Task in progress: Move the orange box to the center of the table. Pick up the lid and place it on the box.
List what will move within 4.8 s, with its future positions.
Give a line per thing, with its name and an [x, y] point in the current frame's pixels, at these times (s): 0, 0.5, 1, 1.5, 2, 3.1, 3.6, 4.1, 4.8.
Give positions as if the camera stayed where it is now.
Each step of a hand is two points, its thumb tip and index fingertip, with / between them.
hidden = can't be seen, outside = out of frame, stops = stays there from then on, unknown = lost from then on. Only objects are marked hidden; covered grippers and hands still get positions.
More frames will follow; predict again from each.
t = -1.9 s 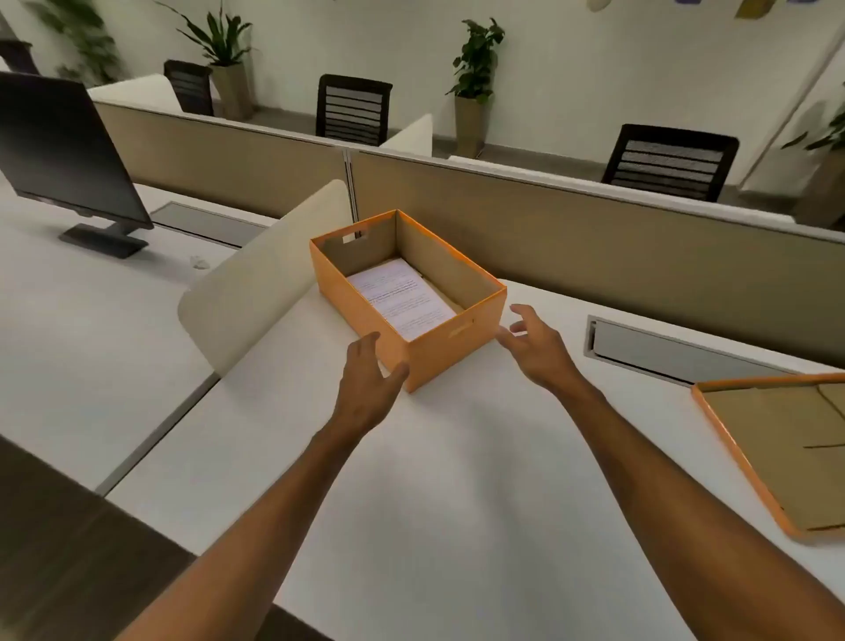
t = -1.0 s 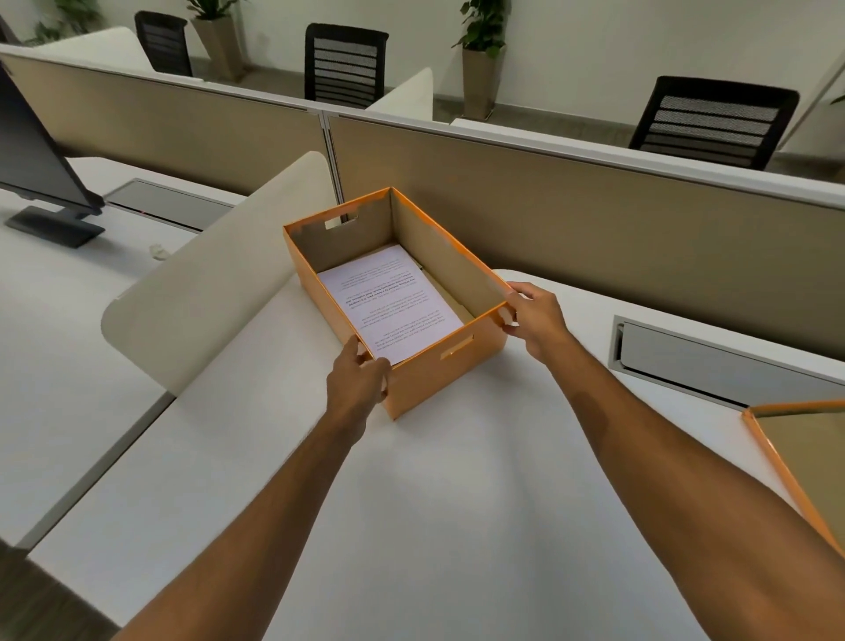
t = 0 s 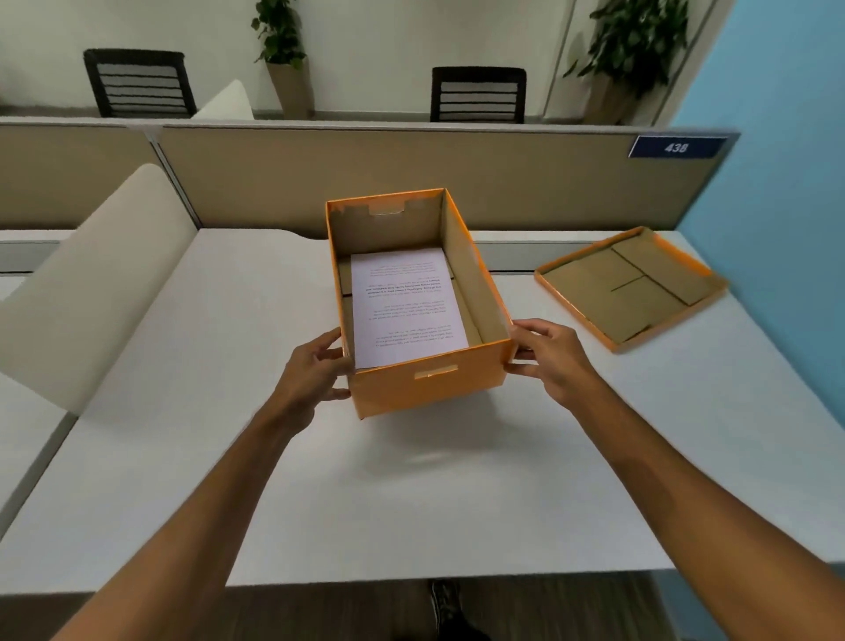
orange cardboard box: [416, 304] [482, 359] [495, 385] [490, 387] [470, 365] stops
orange box lid: [631, 287] [631, 287] [631, 287] [631, 287] [631, 287] [631, 287] [631, 287] [612, 296] [623, 282]
left hand: [359, 361]/[351, 327] [417, 421]/[405, 381] [446, 444]/[426, 406] [448, 454]/[425, 416] [463, 457]/[424, 419] [647, 318]/[643, 298] [633, 310]/[608, 296] [601, 320]/[584, 319] [632, 307]/[628, 293]
right hand: [511, 330]/[509, 326] [589, 420]/[586, 404] [611, 454]/[607, 437] [609, 457]/[609, 442] [640, 452]/[631, 442] [693, 352]/[695, 336] [669, 339]/[666, 322] [648, 346]/[640, 337] [673, 335]/[670, 328]

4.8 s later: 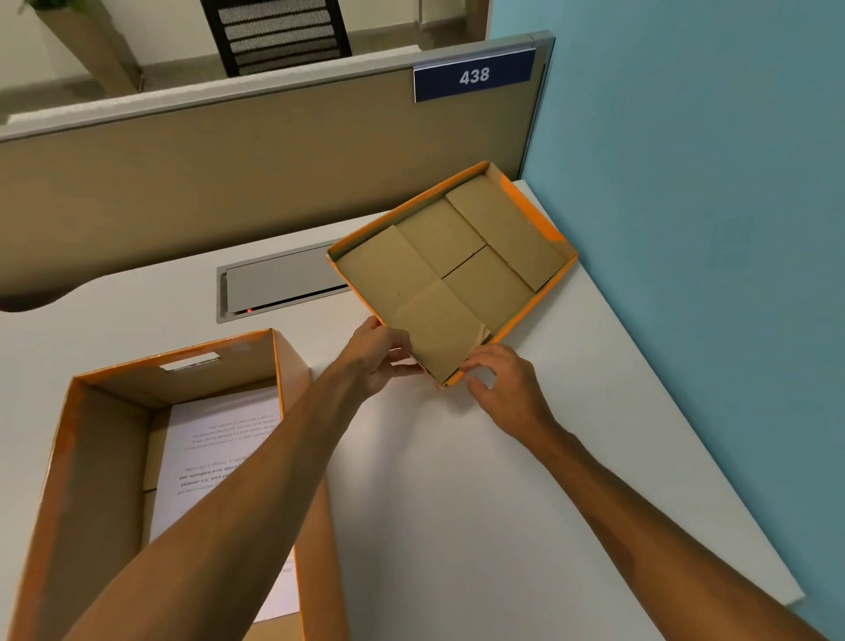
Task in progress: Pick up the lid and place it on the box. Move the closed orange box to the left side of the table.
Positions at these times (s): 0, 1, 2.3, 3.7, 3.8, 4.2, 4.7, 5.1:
orange box lid: [453, 271] [489, 235] [264, 296] [175, 538] [182, 539] [181, 536] [189, 535] [199, 528]
left hand: [411, 353]/[413, 325] [389, 346]/[406, 280] [70, 446]/[77, 402] outside outside outside outside outside
right hand: [471, 380]/[467, 369] [489, 218]/[497, 234] [360, 379]/[368, 369] [274, 584]/[289, 551] [277, 583]/[292, 549] [272, 585]/[290, 543] [277, 581]/[300, 537] [256, 533]/[305, 485]

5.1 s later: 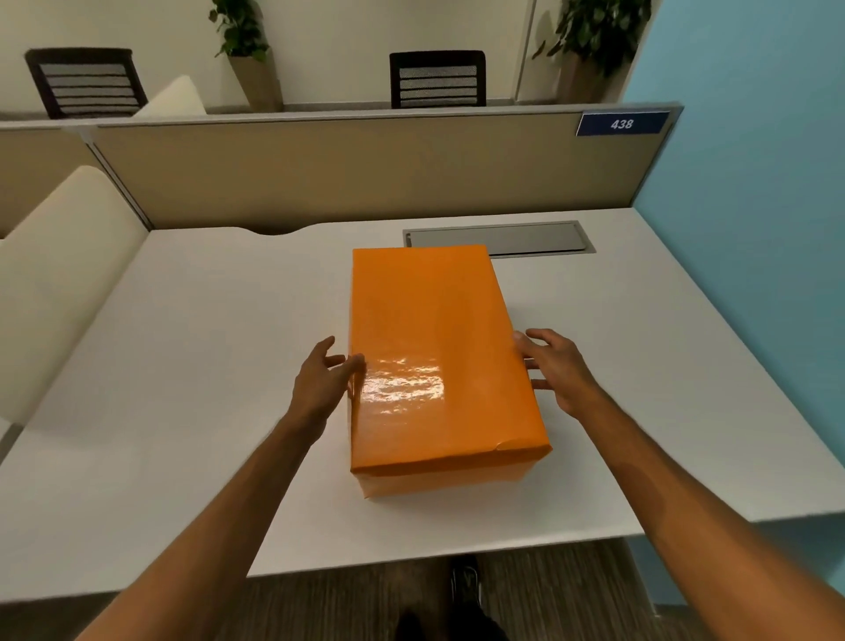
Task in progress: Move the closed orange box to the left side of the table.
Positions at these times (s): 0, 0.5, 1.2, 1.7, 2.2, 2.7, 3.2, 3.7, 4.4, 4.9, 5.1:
orange cardboard box: [446, 481] [446, 481] [446, 481] [446, 481] [446, 481] [445, 479] [430, 462] [330, 410] [165, 334] [149, 326] [147, 328]
orange box lid: [436, 357] [436, 351] [434, 355] [436, 353] [434, 352] [434, 354] [415, 340] [314, 297] [160, 238] [145, 236] [142, 237]
left hand: [363, 352]/[333, 335] [358, 261]/[349, 274] [362, 263]/[358, 282] [369, 289]/[351, 279] [385, 356]/[355, 325] [383, 360]/[353, 329] [357, 347]/[331, 322] [254, 301]/[234, 281] [104, 235]/[99, 225] [93, 232]/[89, 223] [92, 239]/[87, 228]
right hand: [516, 332]/[525, 330] [490, 258]/[484, 272] [482, 255]/[483, 268] [485, 277]/[489, 280] [503, 348]/[513, 326] [504, 348]/[512, 329] [482, 336]/[488, 315] [380, 291]/[393, 276] [217, 232]/[242, 224] [200, 234]/[228, 226] [194, 232]/[223, 224]

